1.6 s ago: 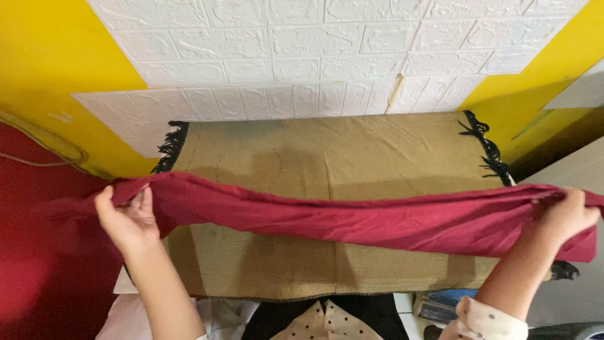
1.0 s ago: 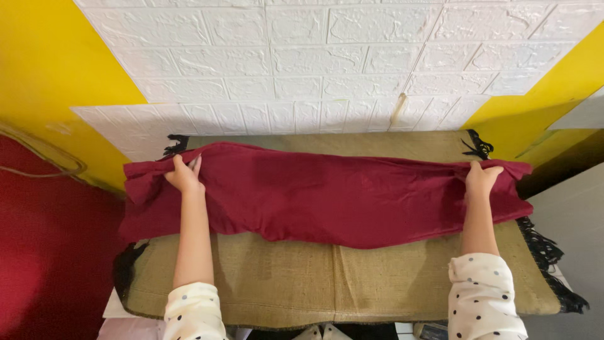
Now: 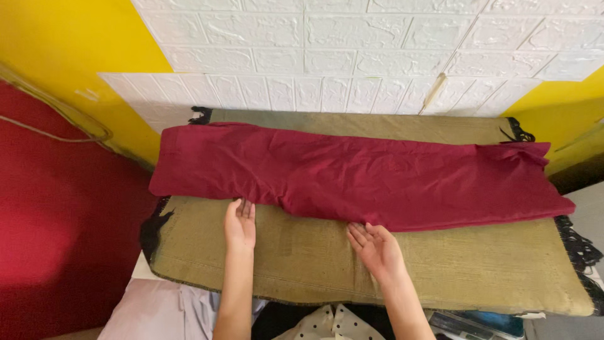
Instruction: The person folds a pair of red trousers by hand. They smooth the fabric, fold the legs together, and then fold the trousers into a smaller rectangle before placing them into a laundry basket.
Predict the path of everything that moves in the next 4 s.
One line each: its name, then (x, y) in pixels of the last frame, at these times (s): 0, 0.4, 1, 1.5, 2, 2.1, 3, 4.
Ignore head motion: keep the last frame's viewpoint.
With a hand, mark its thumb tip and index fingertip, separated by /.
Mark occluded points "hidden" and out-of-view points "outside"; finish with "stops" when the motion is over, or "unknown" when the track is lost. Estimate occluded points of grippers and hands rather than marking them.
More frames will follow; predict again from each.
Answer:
red trousers: (340, 178) (341, 175) (341, 183) (336, 188) (343, 190) (343, 192) (350, 195) (350, 195)
left hand: (237, 202)/(239, 200) (252, 191)/(239, 185) (258, 222)/(227, 212) (289, 253)/(289, 226) (278, 246)/(283, 231) (298, 247)/(294, 227) (332, 236)/(334, 225) (455, 203)/(454, 185)
right hand: (372, 226)/(359, 222) (330, 206)/(329, 203) (344, 232)/(337, 230) (489, 215)/(486, 213) (547, 214)/(557, 217) (550, 211)/(561, 213) (534, 216)/(556, 211) (460, 222)/(465, 201)

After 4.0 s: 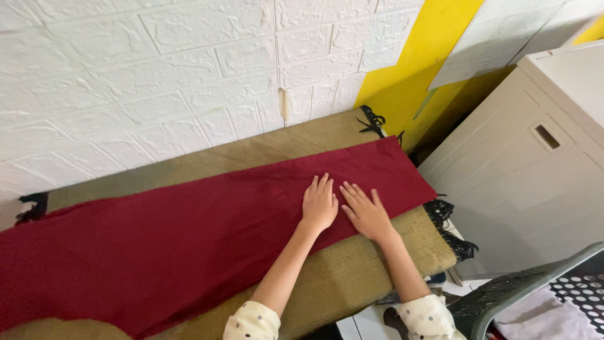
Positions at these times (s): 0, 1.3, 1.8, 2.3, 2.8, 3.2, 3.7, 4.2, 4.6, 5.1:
left hand: (335, 193)/(330, 176) (332, 184)/(325, 164) (328, 188)/(323, 170) (239, 219)/(227, 199) (200, 265)/(195, 240) (239, 239)/(237, 215) (219, 215)/(211, 194) (166, 205)/(150, 189) (219, 198)/(218, 179) (166, 237)/(159, 218)
right hand: (344, 208)/(343, 187) (384, 155)/(386, 139) (346, 189)/(346, 169) (314, 201)/(321, 179) (344, 210)/(348, 190) (254, 230)/(249, 208) (274, 195)/(279, 174) (307, 174)/(317, 157) (248, 190)/(248, 170) (221, 230)/(229, 207)

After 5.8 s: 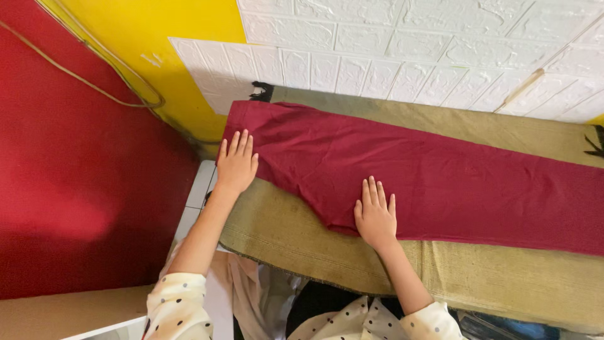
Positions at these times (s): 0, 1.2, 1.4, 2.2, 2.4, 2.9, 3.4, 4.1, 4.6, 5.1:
red trousers: (401, 182) (401, 182) (401, 182) (401, 182) (401, 182) (401, 182) (401, 191) (408, 192) (432, 196) (408, 188)
left hand: (259, 155)/(253, 134) (276, 125)/(273, 106) (300, 126)/(297, 102) (339, 144)/(335, 125) (338, 148)/(335, 128) (333, 152)/(332, 132) (412, 175)/(392, 152) (570, 256)/(568, 224) (571, 236)/(561, 215) (514, 178)/(495, 155)
right hand: (358, 203)/(367, 180) (312, 170)/(316, 148) (312, 170)/(316, 148) (343, 148)/(352, 126) (393, 154)/(404, 133) (514, 181)/(535, 163) outside outside outside (525, 227)/(524, 200)

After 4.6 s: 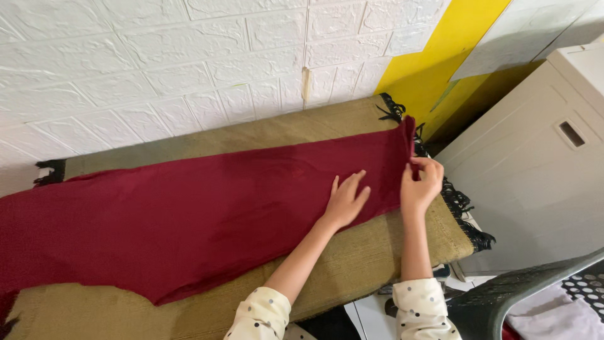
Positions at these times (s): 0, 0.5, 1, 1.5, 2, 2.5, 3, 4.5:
red trousers: (236, 212) (231, 206) (225, 209) (213, 212) (212, 212) (214, 213) (208, 211) (209, 214)
left hand: (368, 189)/(363, 172) (317, 158)/(304, 141) (313, 165)/(309, 138) (269, 190)/(253, 163) (281, 196)/(266, 162) (277, 187)/(268, 167) (276, 190)/(275, 166) (304, 213)/(298, 192)
right hand: (409, 167)/(412, 162) (334, 198)/(322, 177) (350, 202)/(341, 174) (350, 209)/(339, 183) (366, 209)/(343, 189) (339, 155)/(335, 146) (320, 145)/(311, 135) (368, 204)/(372, 184)

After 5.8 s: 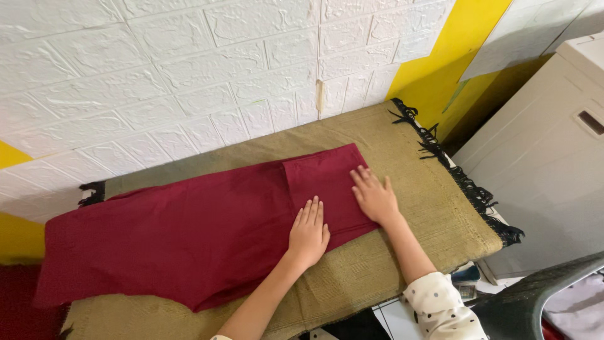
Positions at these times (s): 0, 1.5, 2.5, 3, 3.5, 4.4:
red trousers: (240, 227) (240, 227) (240, 227) (240, 227) (235, 227) (205, 229)
left hand: (326, 223)/(319, 201) (337, 172)/(327, 148) (352, 155)/(345, 133) (332, 221)/(318, 196) (329, 221)/(313, 196) (199, 186)/(208, 184)
right hand: (354, 189)/(354, 171) (361, 186)/(362, 167) (363, 187)/(365, 167) (365, 185)/(370, 168) (369, 183)/(368, 175) (233, 270)/(217, 238)

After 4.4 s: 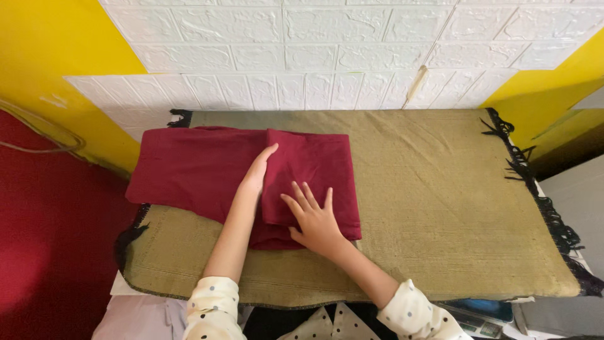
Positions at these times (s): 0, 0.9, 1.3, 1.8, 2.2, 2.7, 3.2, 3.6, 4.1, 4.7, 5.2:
red trousers: (269, 184) (265, 182) (297, 190) (292, 187) stops
left hand: (276, 144)/(280, 144) (282, 178)/(274, 155) (315, 192)/(315, 163) (350, 215)/(349, 191) (344, 217)/(337, 195) (305, 214)/(293, 195) (325, 195)/(319, 171) (339, 173)/(336, 150) (325, 160)/(307, 136) (307, 155)/(286, 139) (329, 214)/(320, 187)
right hand: (289, 228)/(285, 194) (355, 189)/(356, 177) (394, 206)/(394, 193) (367, 210)/(372, 186) (371, 214)/(374, 188) (403, 211)/(409, 191) (376, 194)/(379, 172) (354, 175)/(358, 152) (360, 159)/(377, 138) (373, 163)/(394, 148) (386, 189)/(393, 185)

